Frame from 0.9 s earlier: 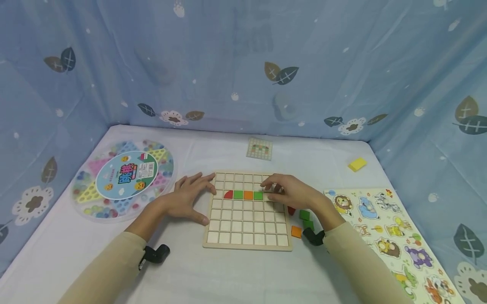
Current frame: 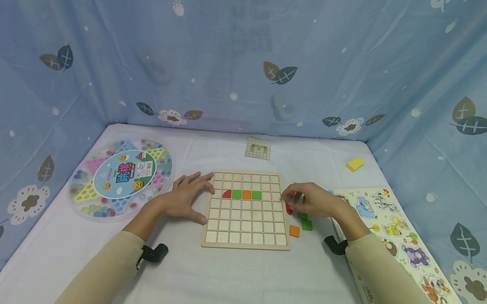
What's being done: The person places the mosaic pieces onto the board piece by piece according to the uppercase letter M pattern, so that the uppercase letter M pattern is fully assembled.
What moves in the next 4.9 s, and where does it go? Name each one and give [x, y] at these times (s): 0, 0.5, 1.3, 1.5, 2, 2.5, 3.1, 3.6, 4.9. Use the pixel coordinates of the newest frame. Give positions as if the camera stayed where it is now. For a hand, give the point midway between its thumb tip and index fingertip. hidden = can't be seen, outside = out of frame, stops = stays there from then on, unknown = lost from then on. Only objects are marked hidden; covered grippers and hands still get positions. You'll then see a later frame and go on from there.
red quarter-circle mosaic piece: [289, 209] [290, 208] [295, 205] [293, 201] [285, 195] [273, 191] [265, 192] stops
right hand: [288, 204] [289, 209] [294, 205] [292, 203] [285, 197] [273, 194] [265, 194] [265, 194] [274, 194]

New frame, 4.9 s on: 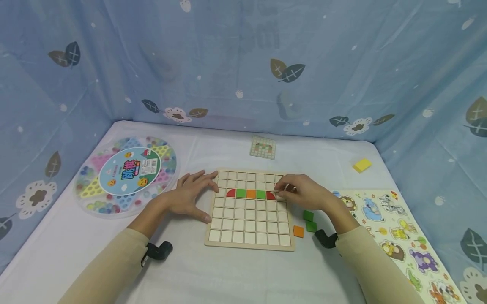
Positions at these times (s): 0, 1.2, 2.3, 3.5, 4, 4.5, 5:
green square mosaic piece: hidden [304, 189] [306, 196] [278, 192] [261, 192] [247, 193] [237, 195]
right hand: [279, 194] [301, 196] [305, 197] [279, 194] [262, 191] [248, 193] [234, 198]

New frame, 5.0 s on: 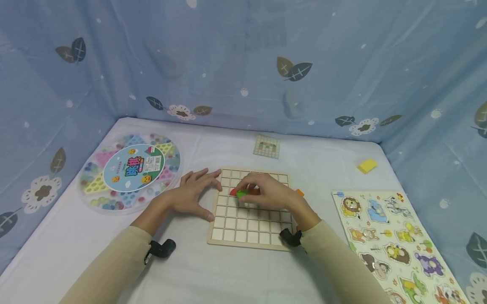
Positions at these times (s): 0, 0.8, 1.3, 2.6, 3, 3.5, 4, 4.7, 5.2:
green square mosaic piece: [241, 194] [233, 199] stops
orange square mosaic piece: [302, 232] [302, 232] [302, 232] [302, 232] [302, 232] [302, 232] [302, 232] [302, 229] [303, 222]
right hand: [238, 198] [230, 201] [231, 201] [266, 204] [277, 206] [290, 215] [300, 224] [301, 229] [303, 223]

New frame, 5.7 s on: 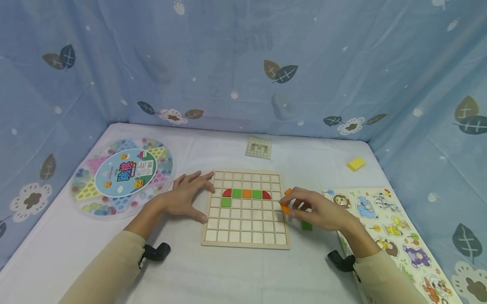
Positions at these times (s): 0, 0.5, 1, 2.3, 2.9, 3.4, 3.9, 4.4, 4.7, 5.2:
orange square mosaic piece: [286, 209] [272, 201] [259, 198] [233, 204] [226, 210] stops
right hand: [288, 211] [272, 202] [259, 201] [232, 206] [224, 213] [222, 213] [223, 213] [230, 207] [239, 207] [258, 202]

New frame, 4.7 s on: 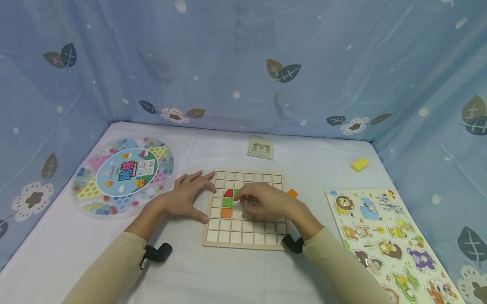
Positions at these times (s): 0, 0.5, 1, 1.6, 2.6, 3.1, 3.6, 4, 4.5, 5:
green square mosaic piece: [306, 215] [306, 215] [306, 215] [306, 215] [307, 211] [307, 210] [300, 203] [289, 198] [274, 197] [259, 197]
right hand: [240, 207] [259, 203] [280, 201] [293, 202] [304, 209] [306, 209] [300, 204] [289, 201] [272, 198] [258, 198]

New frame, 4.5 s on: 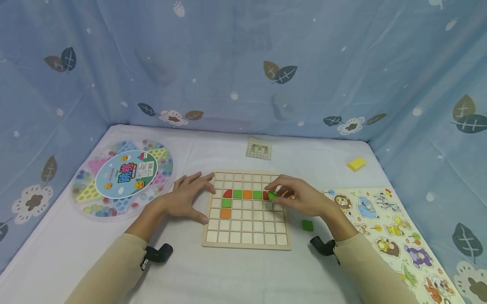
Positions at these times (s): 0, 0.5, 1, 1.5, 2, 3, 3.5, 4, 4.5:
green square mosaic piece: [272, 196] [258, 196] [250, 198] [247, 200] [247, 203] stops
right hand: [271, 198] [257, 197] [249, 200] [246, 203] [243, 206] [245, 204] [257, 201] [272, 203] [288, 208]

